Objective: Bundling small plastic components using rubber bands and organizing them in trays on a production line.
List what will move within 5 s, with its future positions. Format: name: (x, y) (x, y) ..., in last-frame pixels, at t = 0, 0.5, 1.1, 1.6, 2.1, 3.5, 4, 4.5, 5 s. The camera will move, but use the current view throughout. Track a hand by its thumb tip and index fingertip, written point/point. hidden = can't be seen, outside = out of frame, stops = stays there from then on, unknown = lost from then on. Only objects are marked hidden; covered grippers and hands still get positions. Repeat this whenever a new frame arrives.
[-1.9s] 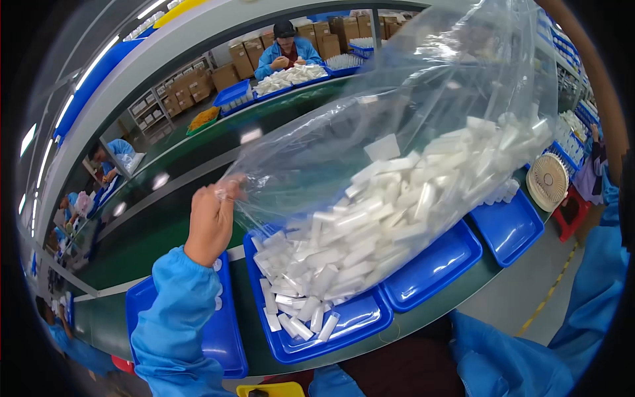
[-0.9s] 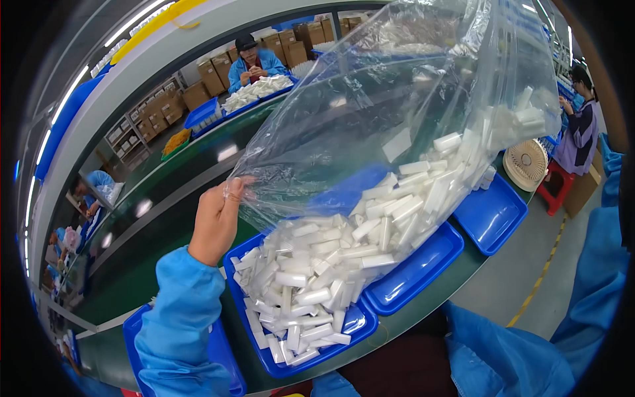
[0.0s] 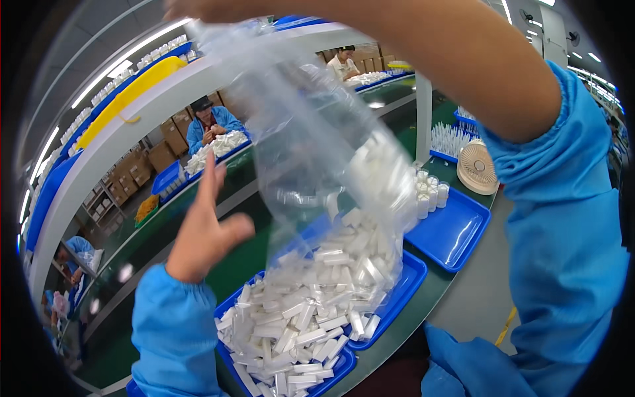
large clear plastic bag: (322, 164) (282, 158) (264, 185) (290, 196) (246, 250) hidden hidden (141, 301) (97, 241)
heap of small white plastic components: (313, 298) (299, 318) (303, 310) (304, 314) (309, 299) stops
left hand: (257, 227)/(212, 155) (234, 92)/(244, 108) (164, 129)/(196, 135) (211, 150)/(228, 132) (167, 238)/(169, 237) unknown
right hand: (192, 12)/(191, 16) (356, 278)/(316, 284) (365, 147)/(362, 147) (263, 73)/(255, 79) (301, 199)/(292, 204) (303, 231)/(301, 240) (305, 206)/(309, 223) (304, 215)/(298, 213) (292, 268)/(255, 205)

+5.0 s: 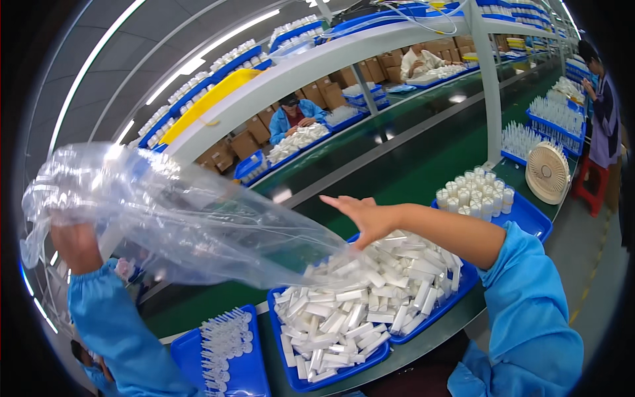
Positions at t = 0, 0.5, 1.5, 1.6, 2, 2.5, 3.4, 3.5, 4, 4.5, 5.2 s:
large clear plastic bag: (179, 218) (320, 148) (498, 387) (485, 379) (467, 358) (482, 350) (491, 350) (495, 340) (516, 368) (495, 336) (498, 328)
left hand: (77, 200)/(71, 174) (293, 105)/(292, 76) (464, 385)/(475, 362) (445, 383)/(447, 369) (430, 376)/(430, 365) (443, 360)/(440, 350) (476, 360)/(472, 358) (472, 352)/(466, 351) (485, 364)/(484, 363) (504, 392)/(507, 387) (279, 381)/(278, 374)
right hand: (351, 257)/(325, 198) (293, 216)/(307, 81) (497, 371)/(504, 359) (472, 375)/(473, 365) (453, 369)/(449, 366) (463, 355)/(462, 347) (488, 370)/(491, 355) (503, 365)/(507, 350) (520, 359)/(505, 351) (500, 307)/(497, 303) (496, 325)/(495, 323)

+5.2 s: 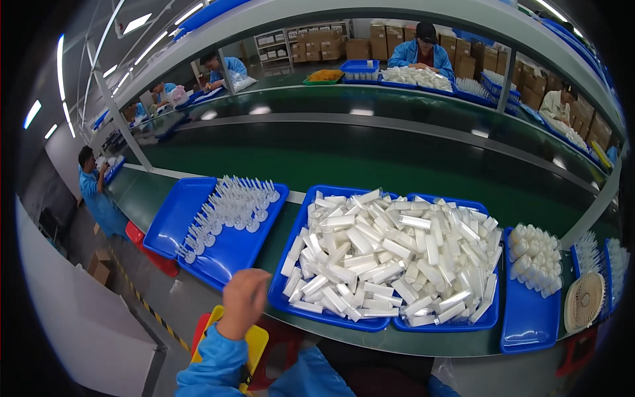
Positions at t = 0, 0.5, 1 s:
left hand: (262, 284)/(268, 276) (302, 325)/(270, 276) (302, 322)/(268, 275)
right hand: (445, 369)/(445, 367) (466, 374)/(472, 369) (449, 338)/(457, 330)

